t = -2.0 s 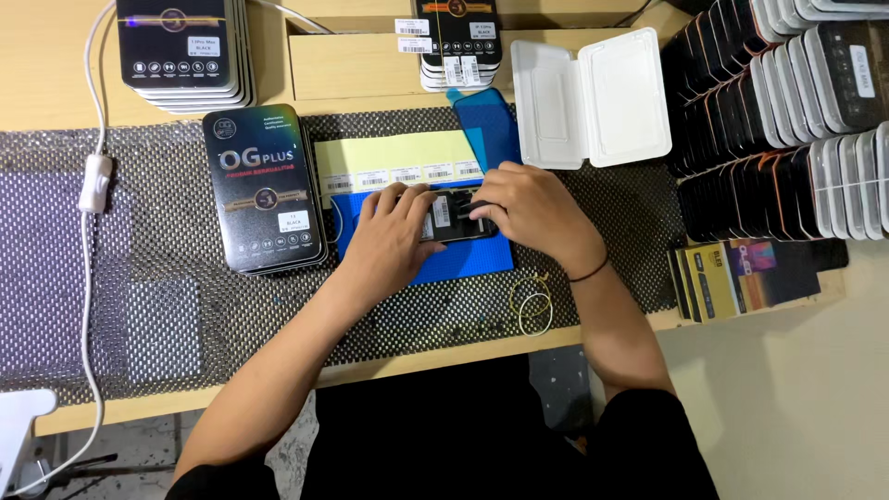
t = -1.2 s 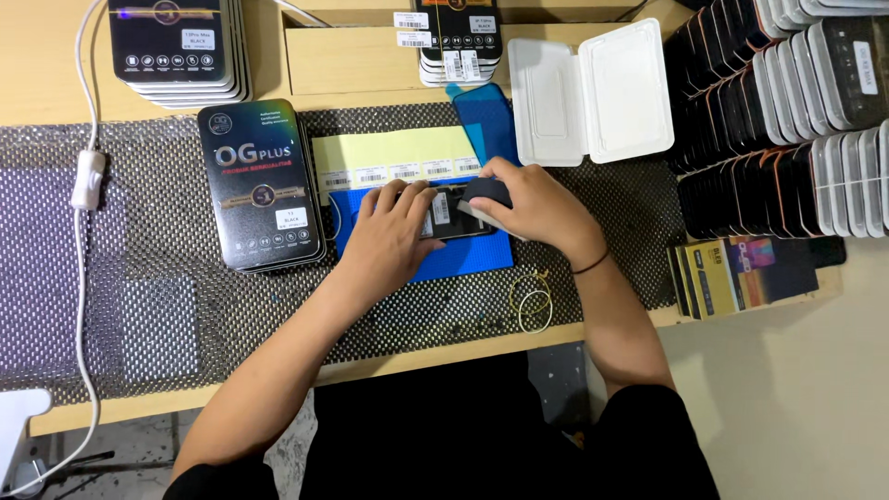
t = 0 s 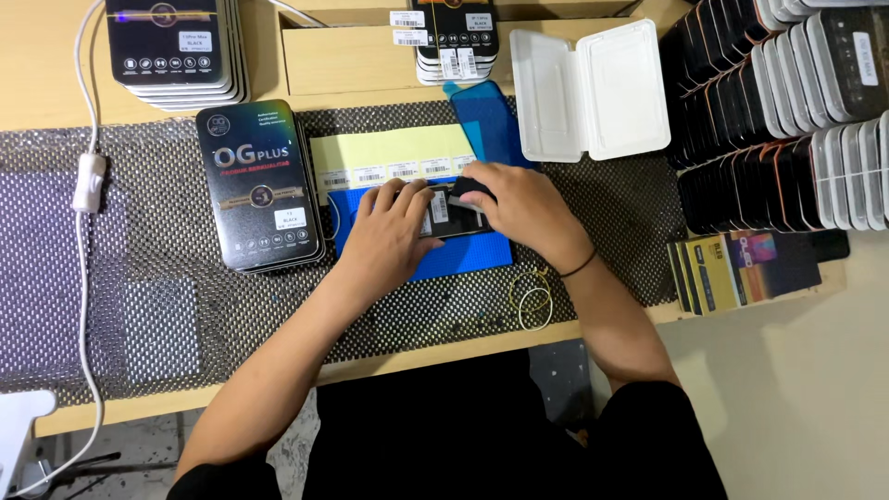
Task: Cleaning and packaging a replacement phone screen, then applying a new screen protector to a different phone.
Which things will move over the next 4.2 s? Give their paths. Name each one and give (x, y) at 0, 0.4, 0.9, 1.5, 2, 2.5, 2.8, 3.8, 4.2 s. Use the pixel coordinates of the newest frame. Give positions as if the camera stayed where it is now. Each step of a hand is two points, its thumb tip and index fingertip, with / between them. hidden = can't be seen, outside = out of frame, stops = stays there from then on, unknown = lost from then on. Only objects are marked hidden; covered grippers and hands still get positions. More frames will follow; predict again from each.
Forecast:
black scraper tool with metal blade: (471, 190) (470, 198) (468, 207) (470, 209) (472, 209) (476, 201) stops

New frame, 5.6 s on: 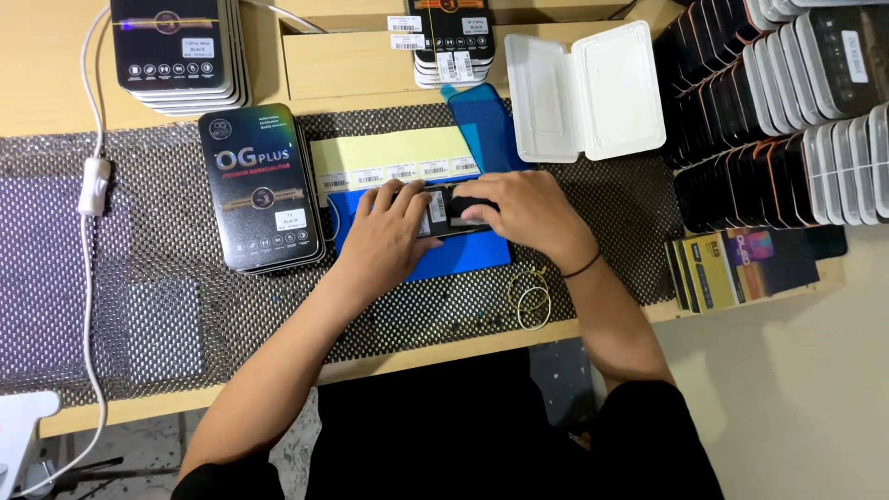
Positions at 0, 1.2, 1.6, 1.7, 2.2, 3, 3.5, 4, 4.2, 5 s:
black scraper tool with metal blade: (471, 207) (462, 214) (459, 214) (450, 213) (452, 214) (453, 206) (450, 204) (455, 207) (457, 211) (444, 210)
left hand: (435, 243)/(428, 201) (436, 244)/(427, 203) (436, 244)/(427, 204) (434, 244)/(426, 202) (435, 245)/(427, 203) (433, 244)/(426, 201) (432, 247)/(426, 202) (431, 245)/(425, 204) (432, 245)/(425, 205) (421, 256)/(422, 199)
right hand: (465, 206)/(455, 190) (456, 218)/(453, 207) (452, 221)/(450, 209) (444, 218)/(444, 208) (447, 218)/(446, 206) (450, 211)/(448, 198) (447, 211)/(444, 196) (449, 213)/(446, 198) (449, 214)/(444, 200) (439, 212)/(435, 198)

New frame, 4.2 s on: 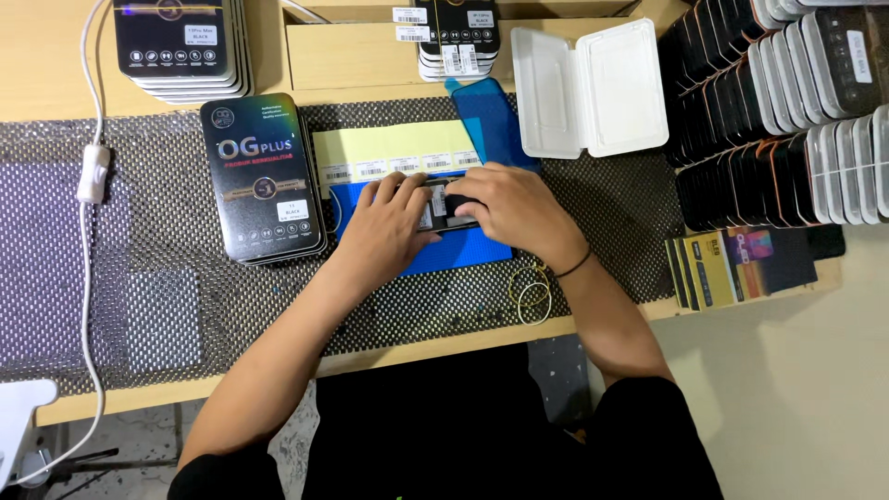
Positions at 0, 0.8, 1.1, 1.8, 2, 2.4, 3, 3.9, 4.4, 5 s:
left hand: (434, 239)/(428, 198) (423, 249)/(425, 192) (422, 249)/(420, 180) (422, 249)/(418, 174) (423, 248)/(420, 176) (422, 249)/(419, 181) (424, 249)/(421, 186) stops

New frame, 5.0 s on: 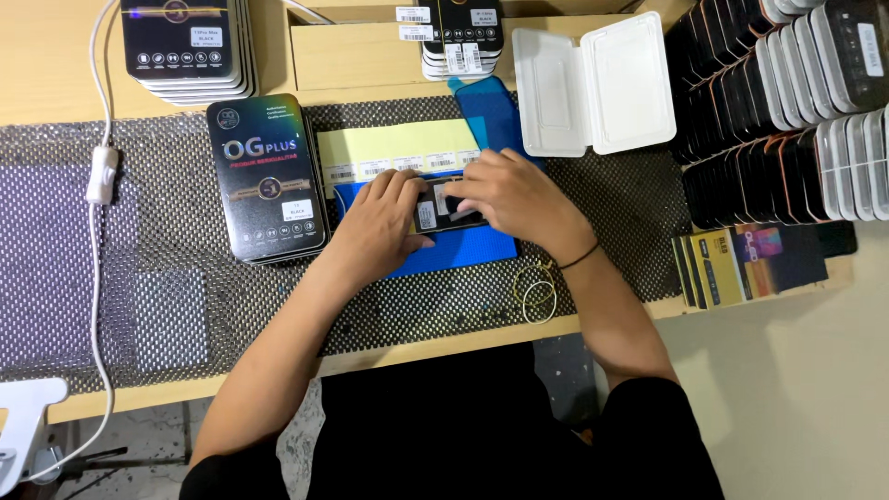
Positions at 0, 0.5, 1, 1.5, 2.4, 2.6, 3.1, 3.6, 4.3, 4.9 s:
black scraper tool with metal blade: (457, 204) (473, 191) (472, 199) (474, 200) (488, 213) (482, 207) (479, 205) (498, 181) (509, 198) (504, 208)
left hand: (427, 250)/(423, 190) (427, 250)/(422, 193) (426, 250)/(420, 196) (427, 249)/(419, 197) (428, 247)/(423, 189) (428, 249)/(422, 189) (429, 250)/(423, 189) (425, 244)/(425, 188) (448, 248)/(443, 210) (453, 233)/(455, 185)
right hand: (453, 210)/(451, 197) (469, 199)/(463, 183) (467, 204)/(462, 187) (469, 204)/(463, 189) (476, 217)/(484, 216) (471, 212)/(478, 211) (468, 207)/(472, 208) (482, 185)/(486, 187) (507, 203)/(501, 192) (491, 217)/(489, 214)

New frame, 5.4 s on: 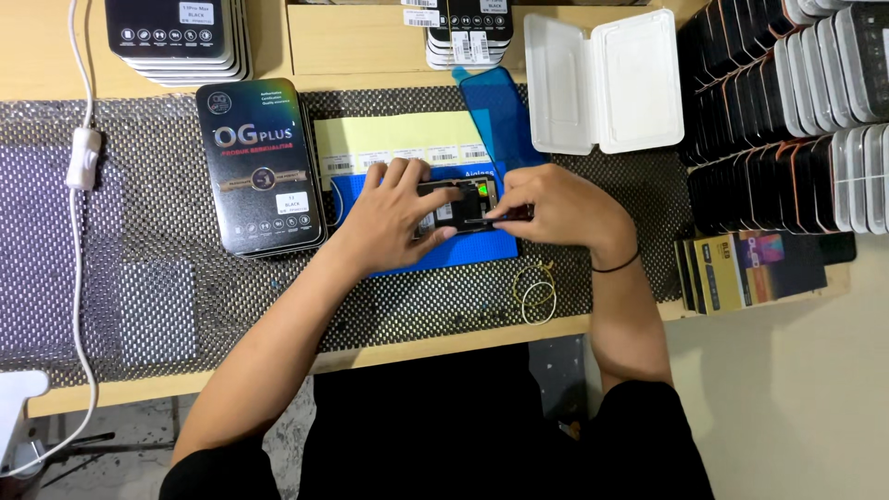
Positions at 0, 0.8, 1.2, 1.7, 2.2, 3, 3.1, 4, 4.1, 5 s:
black scraper tool with metal blade: (508, 215) (487, 217) (485, 213) (485, 208) (488, 211) (484, 214) (479, 206) (475, 201) (477, 205) (493, 181)
left hand: (451, 233)/(452, 192) (450, 232)/(451, 176) (451, 233)/(450, 175) (450, 233)/(452, 176) (449, 232)/(450, 175) (449, 233)/(449, 172) (449, 232)/(449, 170) (450, 233)/(444, 173) stops
right hand: (499, 221)/(494, 218) (482, 216)/(494, 222) (481, 213)/(501, 223) (482, 212)/(500, 221) (484, 216)/(502, 223) (480, 214)/(488, 220) (479, 209)/(484, 215) (470, 206)/(479, 212) (474, 211)/(483, 217) (488, 192)/(489, 186)

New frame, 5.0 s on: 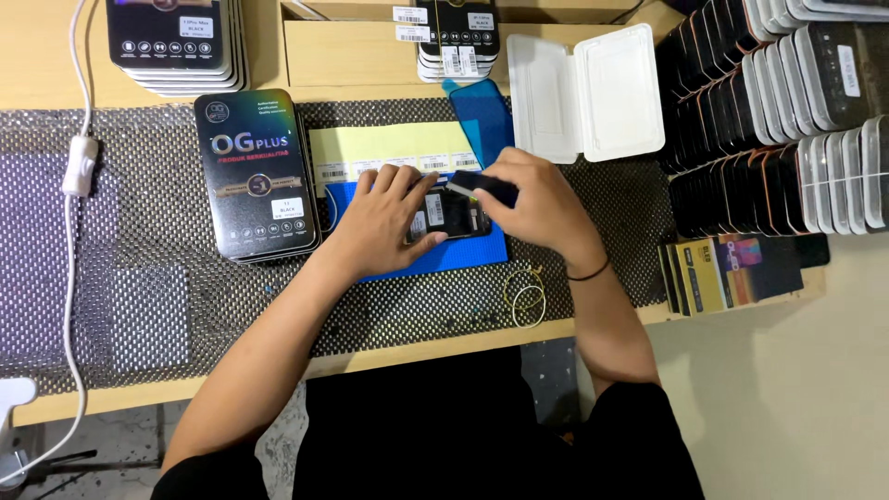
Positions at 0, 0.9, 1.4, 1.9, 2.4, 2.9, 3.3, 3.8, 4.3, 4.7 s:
black scraper tool with metal blade: (483, 186) (476, 189) (472, 190) (478, 196) (486, 191) (474, 204) (463, 206) (457, 213) (454, 199) (452, 199)
left hand: (442, 237)/(434, 176) (441, 236)/(433, 179) (442, 237)/(434, 179) (441, 237)/(433, 178) (441, 247)/(430, 169) (437, 255)/(424, 185) (426, 252)/(409, 186) stops
right hand: (479, 196)/(480, 191) (477, 195)/(476, 198) (475, 193)/(474, 198) (478, 197)/(477, 202) (483, 190)/(477, 191) (466, 205)/(466, 207) (456, 209)/(452, 205) (451, 211)/(441, 216) (449, 200)/(442, 204) (448, 198)/(443, 200)

